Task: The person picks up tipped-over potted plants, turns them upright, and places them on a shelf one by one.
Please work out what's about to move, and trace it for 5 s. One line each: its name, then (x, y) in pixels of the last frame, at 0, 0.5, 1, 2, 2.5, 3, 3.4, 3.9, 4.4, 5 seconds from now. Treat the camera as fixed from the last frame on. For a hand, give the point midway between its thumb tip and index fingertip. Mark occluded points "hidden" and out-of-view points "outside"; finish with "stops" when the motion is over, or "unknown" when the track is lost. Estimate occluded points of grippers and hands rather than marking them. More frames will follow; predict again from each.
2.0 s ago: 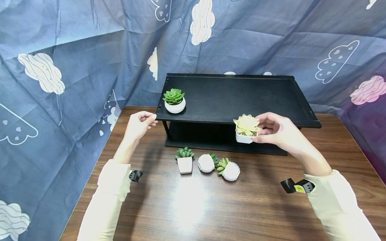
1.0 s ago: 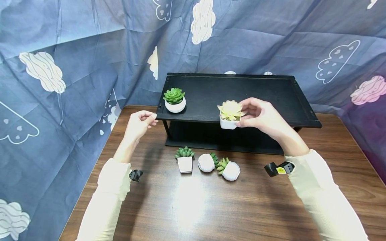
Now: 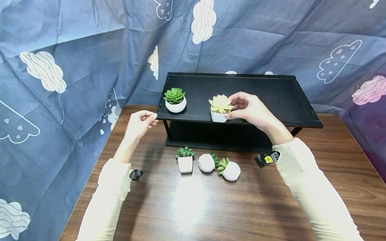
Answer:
yellow succulent in a square white pot: (220, 109) (215, 107) (209, 105) (204, 102) stops
right hand: (233, 109) (228, 106) (221, 105) (217, 102) (217, 103) (217, 102) (220, 103) (227, 104) (233, 107) (238, 112)

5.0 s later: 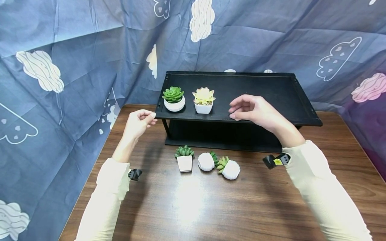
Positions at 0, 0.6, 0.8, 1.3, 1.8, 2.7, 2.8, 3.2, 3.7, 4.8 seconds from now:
right hand: (237, 111) (247, 118) (250, 122) (253, 130) (250, 143) (241, 159) (240, 160) (238, 163) (236, 165) (236, 167)

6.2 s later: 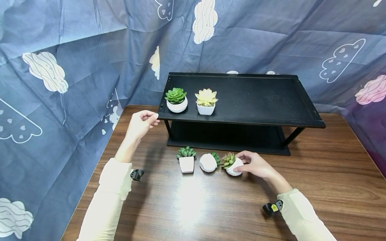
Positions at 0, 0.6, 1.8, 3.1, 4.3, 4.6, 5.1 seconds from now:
pink-green succulent in a round white pot: (232, 165) (232, 164) (237, 165) (241, 166) (241, 165) (242, 165) (245, 162)
right hand: (241, 164) (241, 164) (246, 166) (249, 167) (248, 166) (249, 166) (253, 163)

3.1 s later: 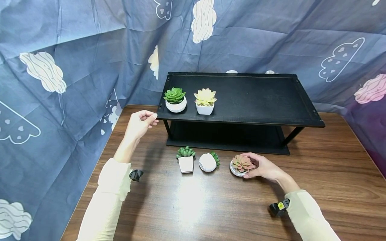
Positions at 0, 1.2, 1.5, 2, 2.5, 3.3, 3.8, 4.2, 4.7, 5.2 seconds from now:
pink-green succulent in a round white pot: (241, 165) (241, 165) (241, 165) (245, 161) (248, 155) (253, 135) (249, 123) (245, 115) (242, 110) (240, 106)
right hand: (248, 166) (248, 165) (248, 166) (253, 163) (256, 157) (259, 138) (257, 126) (252, 120) (249, 115) (247, 110)

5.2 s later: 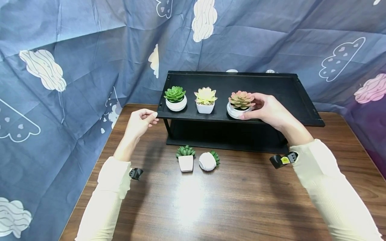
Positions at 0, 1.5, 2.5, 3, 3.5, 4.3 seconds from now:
right hand: (247, 109) (247, 106) (255, 109) (256, 112) (257, 116) (257, 127)

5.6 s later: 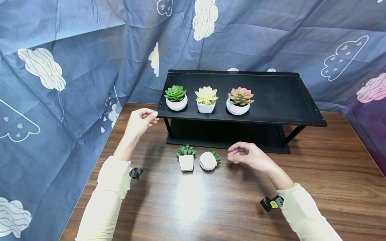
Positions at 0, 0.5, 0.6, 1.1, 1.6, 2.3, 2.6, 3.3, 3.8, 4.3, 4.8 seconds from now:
right hand: (236, 155) (229, 163) (228, 165) (227, 166) (225, 163) (223, 156) (221, 155) (223, 157) (219, 158) (216, 159) (216, 160)

